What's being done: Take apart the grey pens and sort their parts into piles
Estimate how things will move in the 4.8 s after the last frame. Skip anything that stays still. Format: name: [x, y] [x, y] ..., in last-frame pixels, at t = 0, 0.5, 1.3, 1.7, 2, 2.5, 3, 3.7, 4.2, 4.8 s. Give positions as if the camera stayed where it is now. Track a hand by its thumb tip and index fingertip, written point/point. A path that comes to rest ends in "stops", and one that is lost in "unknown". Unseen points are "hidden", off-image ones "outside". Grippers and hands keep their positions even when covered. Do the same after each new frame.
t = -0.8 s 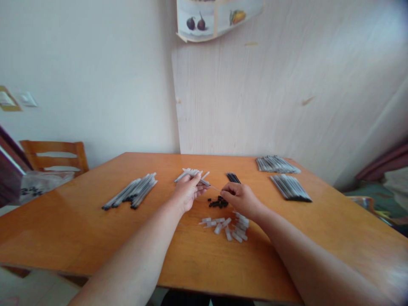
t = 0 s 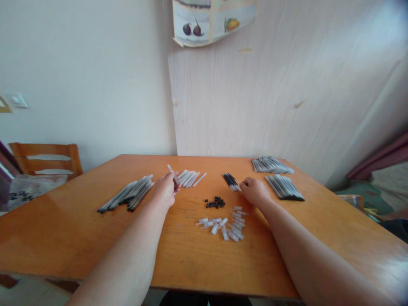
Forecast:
translucent pen barrel: [173, 174] [174, 173] [170, 172] [174, 174] [178, 174] [180, 175] [181, 173] [176, 175] stops
left hand: [172, 170]/[178, 174] [178, 175]/[178, 178] [169, 175]/[170, 176] [173, 176]/[171, 173] [174, 178]/[174, 177] [176, 178]/[176, 178] [177, 177]/[177, 176] [170, 173]/[173, 176] [168, 175]/[170, 178] [161, 178]/[162, 177]

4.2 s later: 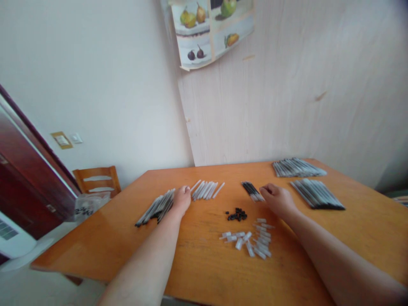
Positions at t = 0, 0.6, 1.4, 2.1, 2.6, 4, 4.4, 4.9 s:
grey pen: hidden hidden [166, 200] [183, 195] [236, 188] [242, 195] [225, 195] [207, 187]
clear pen cap: hidden hidden hidden [192, 184] [246, 180] [252, 188] [276, 179] [225, 217]
left hand: [188, 188]/[191, 190] [183, 191]/[184, 189] [166, 211]/[166, 210] [181, 199]/[181, 198] [234, 195]/[236, 193] [242, 198]/[244, 203] [228, 193]/[230, 201] [207, 185]/[210, 191]
right hand: [262, 189]/[262, 195] [261, 188]/[261, 194] [257, 188]/[259, 196] [256, 187]/[256, 194] [258, 181]/[251, 188] [255, 181]/[253, 190] [275, 171]/[272, 179] [227, 216]/[226, 217]

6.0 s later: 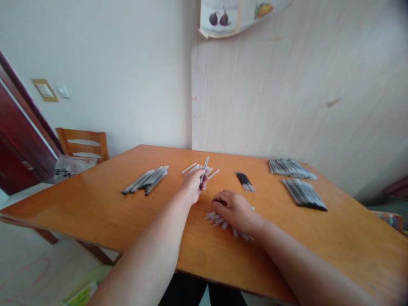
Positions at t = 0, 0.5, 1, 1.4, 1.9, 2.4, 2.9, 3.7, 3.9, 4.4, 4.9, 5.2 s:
grey pen: [205, 171] [214, 172] [215, 173] [214, 174] [214, 174] [214, 174] [213, 173] [214, 174] [213, 174] [211, 175] [205, 174] [206, 174]
small black pen tip: hidden [219, 188] [224, 187] [224, 187] [224, 187] [224, 187] [224, 187] [224, 187] [223, 188] [224, 190] [220, 201] [219, 203]
left hand: [206, 171]/[209, 171] [217, 175]/[218, 173] [219, 175]/[218, 174] [219, 175]/[217, 175] [220, 175]/[216, 176] [220, 175]/[216, 176] [219, 175]/[216, 176] [220, 175]/[215, 177] [220, 175]/[216, 177] [217, 174]/[214, 176] [210, 171]/[209, 172] [211, 173]/[210, 172]
right hand: [217, 204]/[215, 209] [221, 191]/[220, 200] [224, 189]/[222, 195] [225, 190]/[224, 194] [223, 190]/[224, 192] [224, 190]/[224, 193] [225, 190]/[223, 195] [225, 191]/[225, 194] [223, 192]/[225, 193] [224, 193]/[225, 193] [225, 203]/[225, 202] [225, 207]/[224, 204]

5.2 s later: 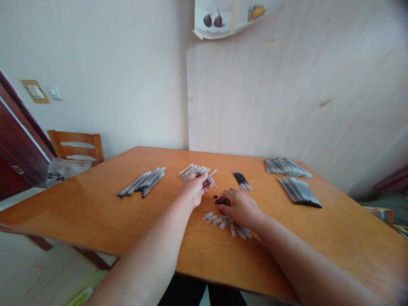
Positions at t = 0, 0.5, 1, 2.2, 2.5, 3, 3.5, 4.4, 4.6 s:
grey pen: [203, 175] [205, 176] [193, 170] [183, 165] [182, 165] [181, 164] [183, 166] [186, 168] [187, 168]
black ink refill: [215, 185] [218, 186] [216, 183] [243, 180] [224, 185] stops
left hand: [208, 173]/[208, 173] [212, 174]/[210, 175] [201, 169]/[200, 171] [190, 173]/[189, 170] [185, 174]/[183, 170] [180, 175]/[180, 171] [179, 175]/[179, 172] [179, 171]/[180, 170] [178, 170]/[179, 169]
right hand: [222, 207]/[221, 204] [224, 189]/[225, 194] [231, 190]/[231, 194] [249, 185]/[251, 189] [249, 184]/[250, 188] [238, 188]/[237, 189] [241, 185]/[241, 189] [245, 184]/[245, 188] [239, 186]/[239, 188]

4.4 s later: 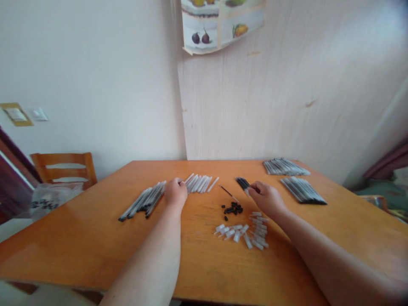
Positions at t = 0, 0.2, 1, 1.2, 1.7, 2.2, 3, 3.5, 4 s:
black ink refill: [229, 193] [229, 193] [228, 193] [228, 193] [247, 182] hidden hidden hidden hidden
right hand: [250, 190]/[251, 194] [245, 192]/[245, 194] [230, 193]/[234, 194] [230, 193]/[234, 195] [248, 182]/[252, 185] [232, 181]/[233, 183] [213, 183]/[216, 187] [219, 184]/[219, 188] [234, 186]/[232, 187]

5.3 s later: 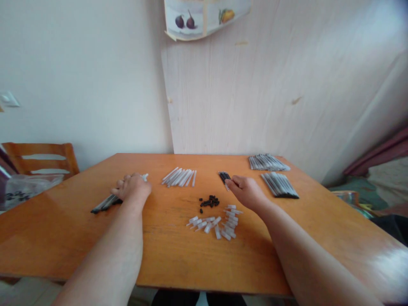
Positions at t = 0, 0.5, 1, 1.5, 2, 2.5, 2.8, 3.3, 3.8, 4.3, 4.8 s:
grey pen: [136, 184] [137, 183] [139, 181] [189, 172] [205, 184] [207, 184] [206, 185] [188, 180] [190, 185] [193, 190] [194, 194]
clear pen cap: hidden hidden [146, 172] [198, 167] [217, 183] [219, 183] [218, 185] [237, 170] [216, 206] [217, 212] [217, 214]
left hand: [144, 180]/[139, 179] [144, 182]/[141, 182] [144, 180]/[141, 180] [189, 174]/[191, 172] [209, 187]/[210, 185] [211, 186]/[213, 186] [210, 187]/[212, 190] [196, 179]/[192, 189] [198, 182]/[197, 189] [202, 202]/[200, 195] [203, 213]/[198, 202]
right hand: [227, 181]/[234, 190] [225, 183]/[233, 192] [222, 187]/[228, 195] [221, 185]/[218, 184] [217, 181]/[218, 190] [220, 181]/[222, 190] [219, 183]/[220, 192] [236, 171]/[234, 176] [220, 207]/[216, 208] [220, 213]/[219, 216] [218, 206]/[216, 198]

